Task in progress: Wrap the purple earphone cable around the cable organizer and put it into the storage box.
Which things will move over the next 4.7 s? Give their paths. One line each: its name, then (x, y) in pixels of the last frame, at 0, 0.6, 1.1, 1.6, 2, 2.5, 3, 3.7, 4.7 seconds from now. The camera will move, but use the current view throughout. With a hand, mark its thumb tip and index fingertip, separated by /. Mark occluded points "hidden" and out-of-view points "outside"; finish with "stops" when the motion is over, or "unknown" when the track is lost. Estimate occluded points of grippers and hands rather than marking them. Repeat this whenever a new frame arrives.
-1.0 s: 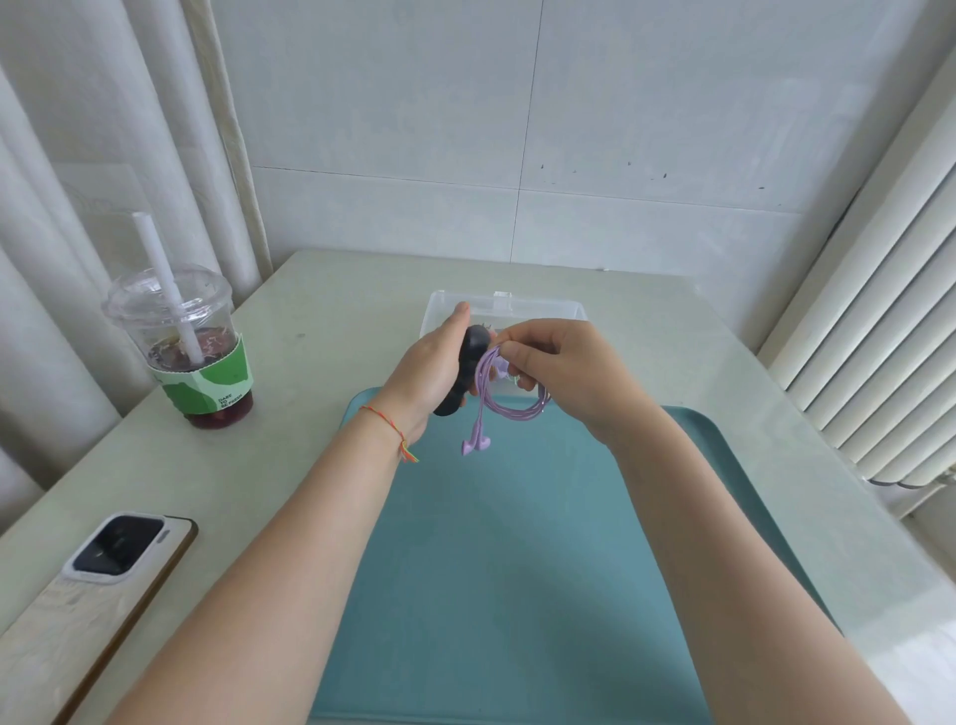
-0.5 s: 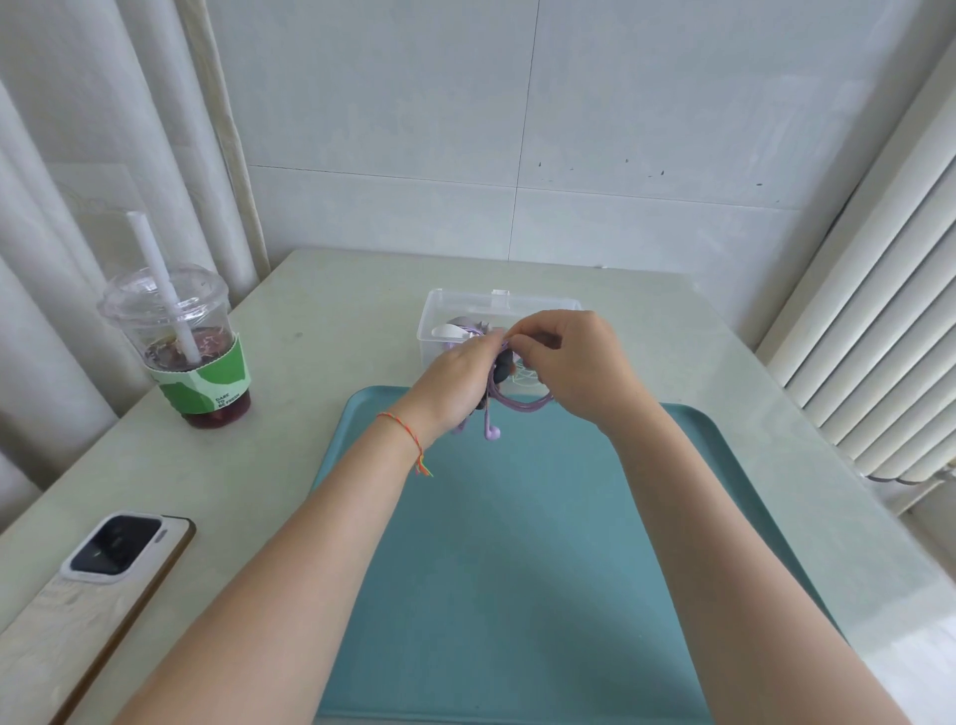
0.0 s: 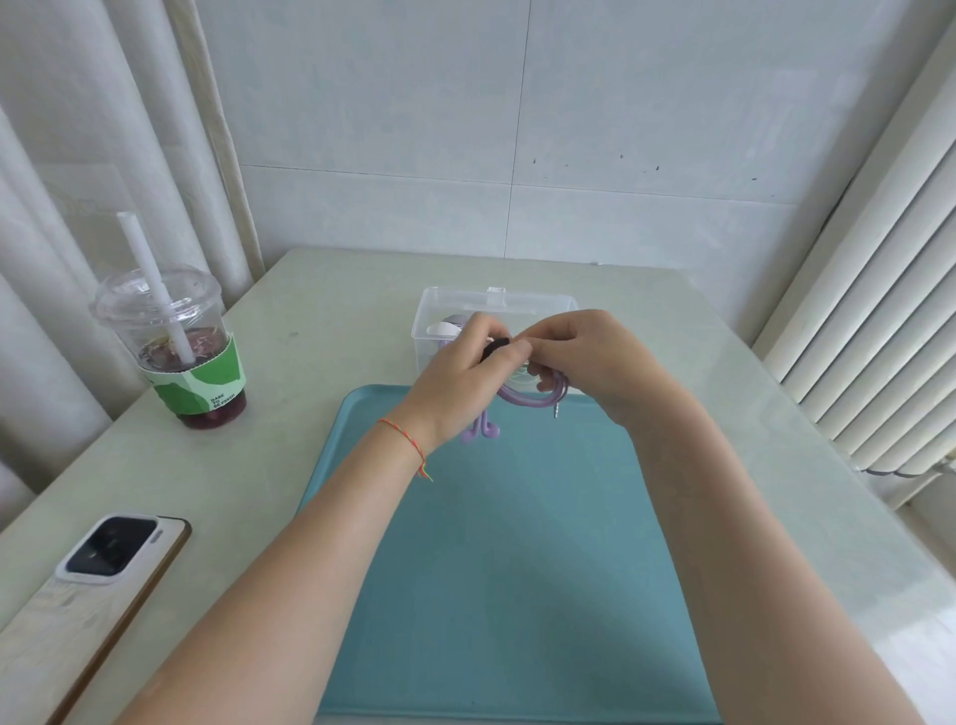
purple earphone cable: (523, 389) (494, 370) (488, 388) (493, 392) (488, 392) (480, 358) (475, 347) (485, 377) (498, 361)
black cable organizer: (494, 351) (470, 343) (470, 388) (473, 392) (473, 378) (474, 341) (483, 313) (483, 341) (505, 320)
left hand: (524, 344)/(511, 354) (495, 307)/(509, 313) (454, 311)/(490, 333) (496, 388)/(479, 395) (476, 357)/(475, 366) (462, 322)/(468, 338) (459, 308)/(480, 307) (481, 329)/(497, 330) (485, 342)/(501, 326)
right hand: (526, 352)/(515, 361) (502, 325)/(493, 334) (495, 350)/(483, 357) (510, 363)/(500, 370) (501, 374)/(497, 386) (522, 355)/(504, 362) (505, 340)/(486, 353) (496, 349)/(495, 361) (506, 321)/(503, 343)

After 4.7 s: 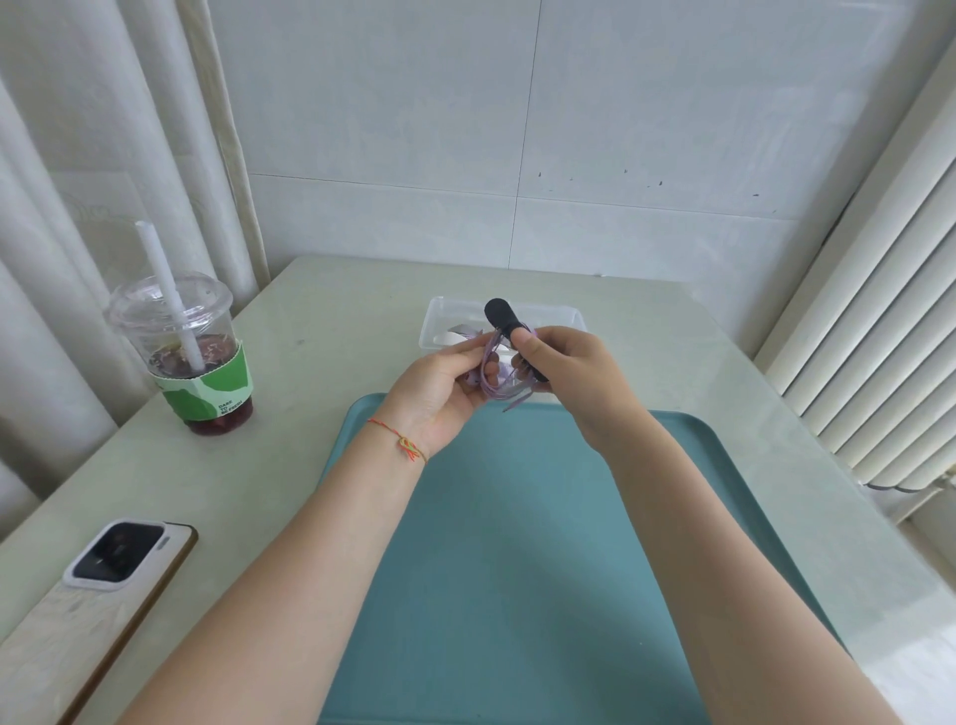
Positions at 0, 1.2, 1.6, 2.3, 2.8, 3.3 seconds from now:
purple earphone cable: (505, 372) (520, 310) (542, 332) (534, 364) stops
black cable organizer: (512, 332) (525, 270) (537, 309) (543, 344) stops
left hand: (492, 353)/(508, 337) (485, 314)/(475, 312) (447, 310)/(455, 296) (458, 316)/(456, 299) (434, 304)/(446, 293) (463, 297)/(482, 296)
right hand: (513, 333)/(510, 354) (528, 269)/(523, 269) (543, 297)/(548, 316) (573, 297)/(569, 309) (576, 304)/(561, 294) (539, 298)/(532, 311)

